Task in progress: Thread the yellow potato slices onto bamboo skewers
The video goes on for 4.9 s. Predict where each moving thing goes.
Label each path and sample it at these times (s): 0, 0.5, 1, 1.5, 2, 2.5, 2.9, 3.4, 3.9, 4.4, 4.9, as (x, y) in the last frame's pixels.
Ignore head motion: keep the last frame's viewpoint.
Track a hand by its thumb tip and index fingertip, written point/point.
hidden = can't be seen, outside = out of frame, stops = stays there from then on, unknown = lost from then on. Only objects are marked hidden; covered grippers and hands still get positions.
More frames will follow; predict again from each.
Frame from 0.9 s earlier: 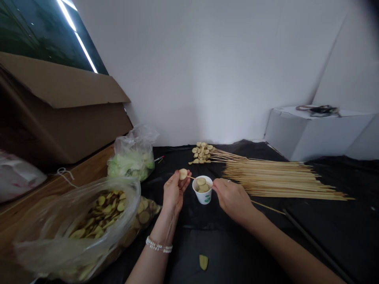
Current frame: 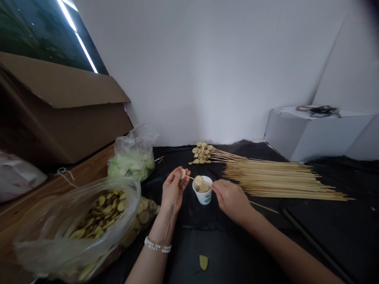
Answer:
bamboo skewer: (230, 194) (230, 195) (226, 195) (224, 194) (224, 193) (222, 192) (229, 188) (226, 194) (225, 194) (227, 187) (229, 191)
small yellow potato slice: (199, 181) (199, 181) (198, 181) (197, 181) (198, 178) (196, 179) (205, 171) (201, 180) (200, 180) (204, 173) (202, 178)
large yellow potato slice: (182, 174) (183, 174) (188, 175) (187, 175) (188, 172) (187, 174) (197, 165) (192, 175) (192, 176) (195, 168) (193, 175)
round yellow potato slice: hidden hidden hidden hidden hidden hidden hidden hidden hidden (189, 173) (177, 172)
left hand: (181, 171)/(181, 168) (182, 171)/(181, 168) (188, 172)/(188, 169) (189, 172)/(191, 172) (185, 170)/(185, 168) (189, 172)/(188, 169) (195, 177)/(194, 173) (198, 194)/(208, 187) (205, 191)/(210, 187) (188, 172)/(189, 173) (178, 172)/(177, 170)
right hand: (214, 187)/(214, 192) (214, 189)/(213, 194) (212, 189)/(211, 194) (212, 189)/(210, 194) (212, 187)/(209, 191) (212, 189)/(209, 193) (217, 181)/(214, 183) (211, 185)/(210, 185) (211, 185)/(209, 187) (215, 181)/(212, 183) (215, 185)/(210, 187)

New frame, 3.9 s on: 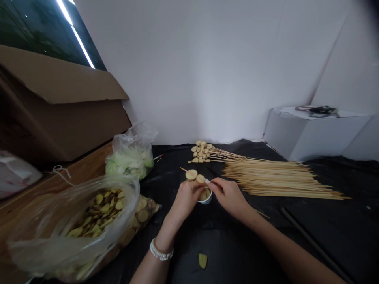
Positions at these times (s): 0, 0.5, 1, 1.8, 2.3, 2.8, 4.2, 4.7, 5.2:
bamboo skewer: (225, 192) (227, 186) (229, 189) (229, 190) (229, 191) (231, 191) stops
large yellow potato slice: (191, 174) (195, 166) (193, 173) (191, 175) stops
round yellow potato slice: hidden (189, 172) (177, 170) (175, 170) (176, 170) (177, 170) (179, 171) stops
left hand: (205, 189)/(210, 186) (188, 171)/(188, 172) (178, 171)/(177, 168) (175, 170)/(175, 168) (176, 171)/(176, 168) (179, 170)/(178, 169) (182, 170)/(181, 170) (179, 170)/(180, 169) (183, 170)/(183, 170)

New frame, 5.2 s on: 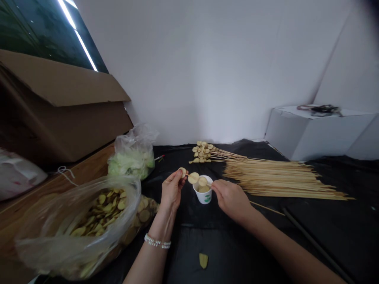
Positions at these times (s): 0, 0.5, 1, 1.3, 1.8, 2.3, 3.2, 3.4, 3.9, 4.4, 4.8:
bamboo skewer: (233, 193) (233, 193) (233, 194) (234, 196) (232, 195) (233, 194) (231, 192) (223, 186) (227, 169) (226, 162) (225, 158)
small yellow potato slice: (203, 181) (203, 180) (202, 181) (203, 181) (203, 182) (203, 181) (203, 178) (197, 176) (208, 158) (204, 158) (203, 157)
large yellow potato slice: (193, 178) (193, 177) (193, 178) (194, 178) (194, 178) (194, 178) (193, 174) (188, 173) (201, 154) (198, 158) (197, 158)
round yellow potato slice: (182, 172) (182, 171) (181, 172) (182, 172) (182, 172) (183, 172) (183, 169) (178, 169) (194, 151) (192, 157) (190, 158)
left hand: (184, 171)/(184, 170) (181, 169)/(183, 170) (184, 171)/(184, 170) (185, 171)/(185, 170) (185, 171)/(186, 170) (182, 171)/(185, 169) (188, 171)/(186, 166) (187, 171)/(183, 166) (198, 173)/(192, 166) (196, 172)/(195, 169) (194, 172)/(195, 169)
right hand: (215, 187)/(214, 192) (215, 186)/(215, 191) (215, 188)/(213, 191) (216, 189)/(213, 192) (216, 187)/(214, 192) (216, 188)/(214, 191) (215, 185)/(213, 188) (215, 184)/(213, 185) (226, 168)/(222, 170) (221, 160)/(217, 160) (217, 158)/(216, 159)

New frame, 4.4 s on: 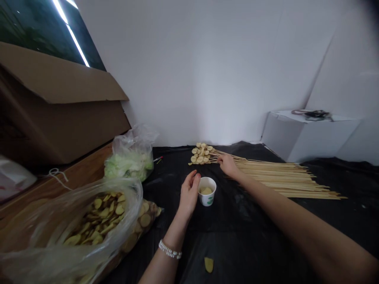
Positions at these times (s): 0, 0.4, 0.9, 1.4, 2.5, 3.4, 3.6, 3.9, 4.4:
bamboo skewer: hidden hidden hidden hidden (286, 196) (245, 200) (247, 199) (246, 199) (250, 201)
white paper cup: (207, 192) (207, 192) (207, 192) (207, 192) (207, 192) (207, 192) (212, 193) (212, 194) (213, 199)
left hand: (199, 174)/(197, 171) (198, 173)/(197, 171) (201, 175)/(199, 173) (195, 175)/(203, 187) (195, 174)/(204, 184) (202, 184)/(209, 183) (208, 191)/(215, 186) (212, 195)/(216, 190) (215, 190)/(211, 189)
right hand: (221, 161)/(217, 162) (218, 159)/(216, 161) (252, 162)/(249, 164) (269, 188)/(269, 191) (271, 188)/(270, 190) (218, 185)/(215, 189) (218, 186)/(216, 189) (218, 187)/(216, 188) (221, 186)/(221, 193)

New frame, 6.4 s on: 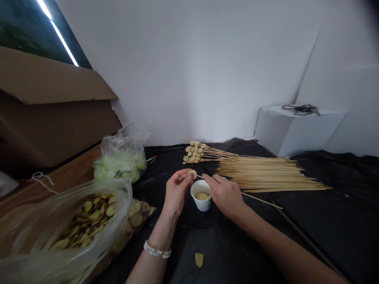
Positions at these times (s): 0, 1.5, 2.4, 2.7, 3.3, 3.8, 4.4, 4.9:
bamboo skewer: (238, 192) (240, 193) (236, 192) (237, 190) (232, 193) (229, 193) (232, 192) (237, 193)
thin yellow potato slice: (192, 174) (190, 174) (200, 178) (196, 175) (200, 185) hidden hidden hidden
left hand: (193, 176)/(190, 171) (190, 174)/(188, 169) (203, 182)/(201, 180) (196, 177)/(194, 176) (202, 187)/(203, 184) (206, 192)/(210, 187) (203, 191)/(211, 182) (201, 186)/(207, 177)

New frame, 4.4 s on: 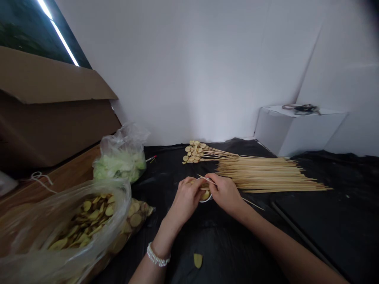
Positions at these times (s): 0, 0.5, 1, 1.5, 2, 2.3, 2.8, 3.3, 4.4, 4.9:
left hand: (202, 191)/(210, 182) (200, 186)/(206, 178) (188, 174)/(188, 171) (189, 175)/(188, 169) (188, 174)/(186, 171) (188, 174)/(185, 171) (189, 175)/(187, 172) (189, 173)/(191, 173) stops
right hand: (211, 182)/(204, 180) (212, 183)/(206, 182) (208, 179)/(207, 174) (209, 180)/(204, 176) (209, 186)/(201, 178) (209, 187)/(200, 178) (211, 188)/(201, 179) (210, 186)/(202, 178) (211, 185)/(209, 189) (211, 185)/(208, 189)

